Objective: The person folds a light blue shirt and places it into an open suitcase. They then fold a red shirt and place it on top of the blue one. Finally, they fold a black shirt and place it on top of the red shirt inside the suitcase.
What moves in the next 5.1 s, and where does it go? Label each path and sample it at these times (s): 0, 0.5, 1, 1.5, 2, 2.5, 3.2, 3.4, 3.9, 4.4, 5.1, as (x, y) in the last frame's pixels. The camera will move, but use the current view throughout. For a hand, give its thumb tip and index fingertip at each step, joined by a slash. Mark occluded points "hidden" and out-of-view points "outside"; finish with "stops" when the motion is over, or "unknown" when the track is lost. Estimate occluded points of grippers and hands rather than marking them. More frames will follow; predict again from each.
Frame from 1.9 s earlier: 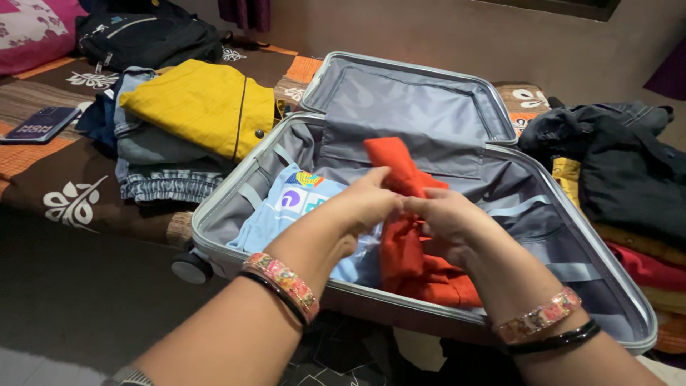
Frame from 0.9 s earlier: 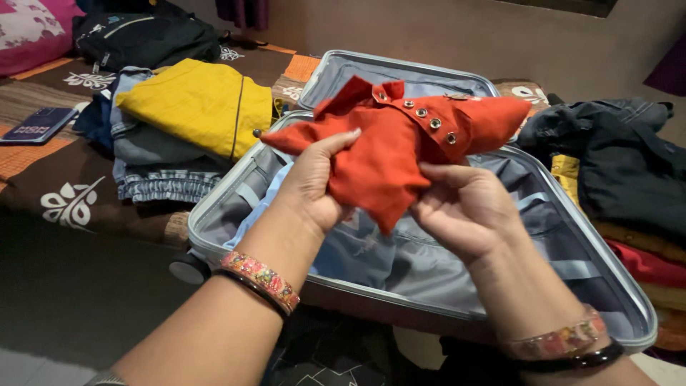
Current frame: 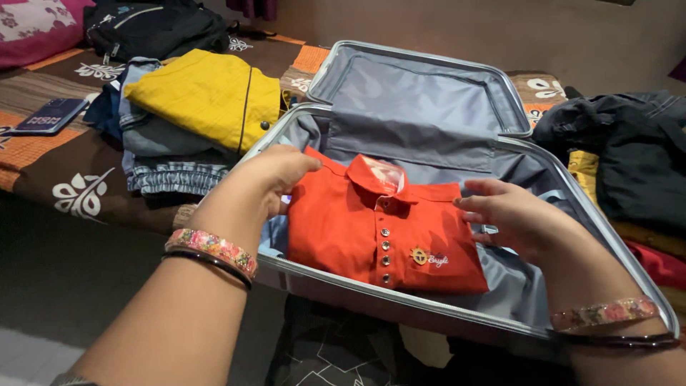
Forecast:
red polo shirt: (384, 227) (385, 223) (389, 226) (388, 233) (386, 225) (385, 217) (385, 237) (387, 236) (387, 242) (383, 236) (390, 239)
left hand: (317, 164)/(313, 166) (322, 180)/(318, 176) (314, 250)/(300, 227) (316, 191)/(305, 193) (315, 183)/(323, 178) (298, 155)/(303, 142) (324, 207)/(313, 225) (321, 177)/(312, 179) (353, 201)/(356, 202) (348, 211)/(348, 188) (389, 221)/(383, 190)
right hand: (463, 203)/(467, 189) (464, 229)/(459, 195) (473, 279)/(450, 214) (434, 222)/(421, 211) (323, 261)/(317, 268) (305, 237)/(292, 239) (471, 236)/(466, 245) (458, 212)/(451, 201) (423, 214)/(412, 211) (366, 180)/(370, 183) (385, 181)/(378, 179)

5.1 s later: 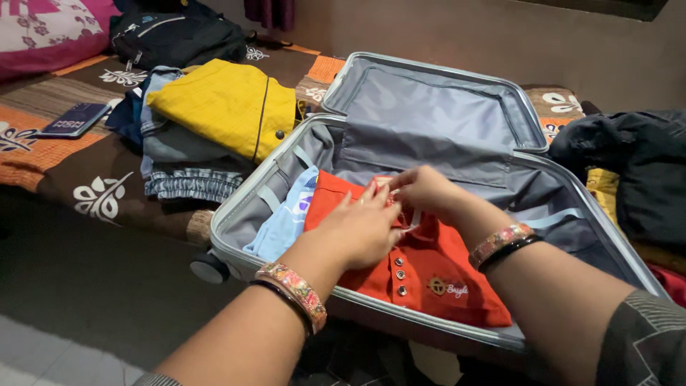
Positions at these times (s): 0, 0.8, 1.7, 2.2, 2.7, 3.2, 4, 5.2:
left hand: (402, 237)/(396, 204) (390, 208)/(381, 193) (370, 268)/(388, 249) (369, 221)/(364, 210) (373, 263)/(392, 232) (373, 233)/(366, 228) (376, 230)/(380, 223) (341, 220)/(318, 227)
right hand: (397, 194)/(389, 192) (434, 204)/(431, 205) (394, 234)/(404, 219) (411, 246)/(424, 237) (418, 233)/(414, 225) (399, 228)/(395, 220) (418, 227)/(418, 226) (471, 250)/(472, 251)

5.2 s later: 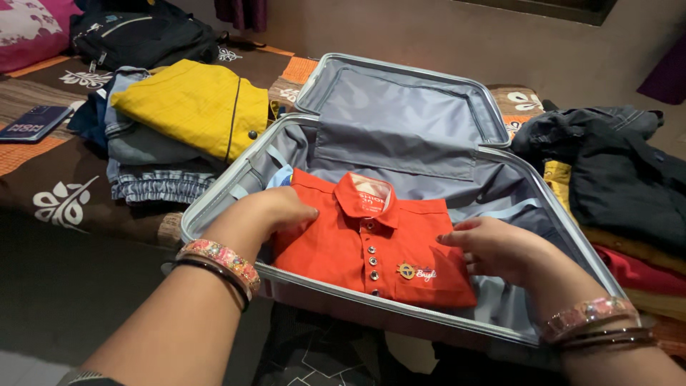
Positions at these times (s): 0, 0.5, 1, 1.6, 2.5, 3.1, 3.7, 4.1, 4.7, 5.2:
red polo shirt: (371, 242) (372, 243) (374, 205) (312, 230) (312, 228) (309, 217) (308, 219) (304, 243) (308, 237) (308, 233)
left hand: (314, 214)/(293, 223) (328, 229)/(298, 205) (320, 171)/(317, 141) (243, 199)/(257, 142) (248, 221)/(249, 241) (274, 164)/(274, 178) (268, 147)/(273, 168) (307, 206)/(302, 182) (278, 201)/(266, 194) (252, 207)/(250, 224)
right hand: (440, 239)/(442, 240) (440, 238)/(439, 246) (448, 205)/(429, 212) (389, 258)/(398, 207) (244, 274)/(242, 274) (204, 243)/(199, 257) (247, 217)/(237, 244) (322, 291)/(306, 215) (339, 300)/(321, 297) (362, 296)/(350, 299)

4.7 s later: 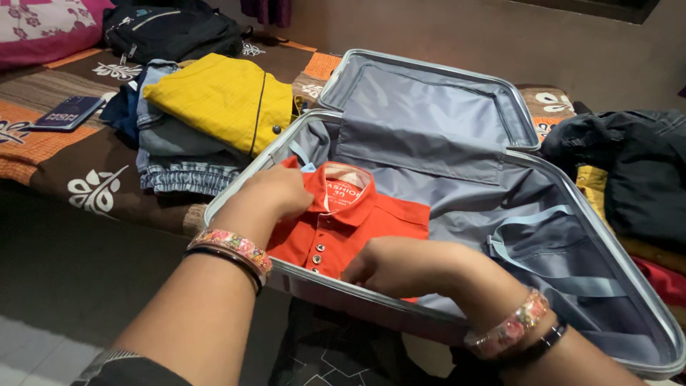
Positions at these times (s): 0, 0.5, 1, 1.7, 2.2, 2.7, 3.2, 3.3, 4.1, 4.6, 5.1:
red polo shirt: (330, 236) (331, 232) (331, 234) (331, 234) (333, 233) (338, 226) (333, 211) (330, 212) (335, 238) (331, 230) (329, 230)
left hand: (301, 199)/(289, 192) (276, 204)/(274, 220) (293, 163)/(280, 168) (313, 199)/(300, 213) (304, 216)/(290, 217) (289, 223)/(282, 223) (284, 171)/(269, 172) (278, 180)/(269, 184) (364, 193)/(350, 179) (354, 282)/(373, 203) (346, 283)/(366, 208)
right hand: (361, 301)/(343, 297) (384, 298)/(371, 300) (410, 241)/(419, 244) (395, 229)/(384, 233) (398, 252)/(406, 227) (299, 258)/(315, 275) (255, 235)/(259, 255) (252, 235)/(254, 261) (364, 239)/(376, 202) (384, 285)/(394, 224) (399, 309)/(388, 238)

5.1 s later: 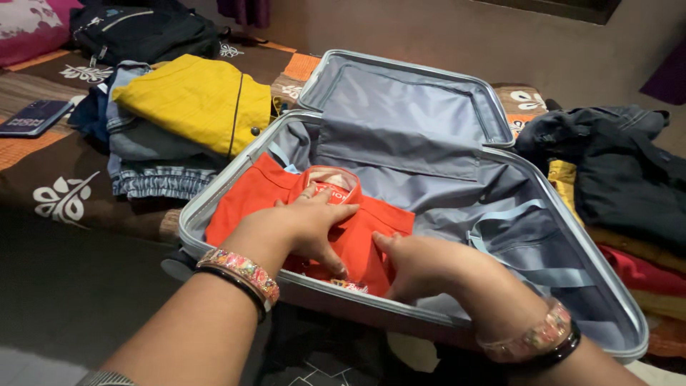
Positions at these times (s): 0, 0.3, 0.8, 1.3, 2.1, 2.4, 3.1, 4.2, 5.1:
red polo shirt: (316, 227) (323, 231) (326, 232) (357, 287) stops
black shirt: (632, 184) (632, 184) (632, 184) (632, 184) (524, 69) (512, 72) (352, 124) (392, 155) (436, 203)
left hand: (335, 281)/(354, 204) (346, 211)/(318, 151) (372, 200)/(353, 151) (476, 178)/(459, 156) (453, 97)/(455, 105) (417, 110)/(443, 128) (278, 88)/(319, 84) (378, 104)/(409, 115) (304, 109)/(337, 121)
right hand: (388, 305)/(377, 234) (355, 288)/(351, 278) (357, 278)/(356, 288) (542, 151)/(522, 155) (567, 86)/(547, 103) (523, 92)/(519, 103) (451, 155)/(437, 153) (396, 94)/(379, 117) (575, 166)/(546, 181)

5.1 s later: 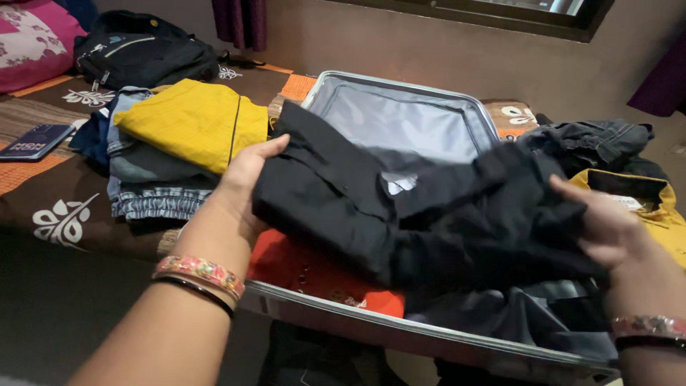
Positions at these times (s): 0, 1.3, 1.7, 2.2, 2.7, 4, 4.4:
black shirt: (418, 220) (376, 255) (350, 246) (345, 249) (382, 259) (395, 253) (385, 256)
left hand: (288, 134)/(321, 145) (360, 242)/(349, 179) (263, 159)/(264, 135) (244, 133)/(245, 117) (366, 246)/(382, 221) (376, 259)/(378, 247) (359, 260)/(350, 245)
right hand: (551, 177)/(526, 193) (358, 206)/(345, 211) (360, 187)/(354, 165) (358, 205)/(350, 200) (458, 253)/(458, 235) (498, 284)/(497, 265) (447, 299)/(437, 287)

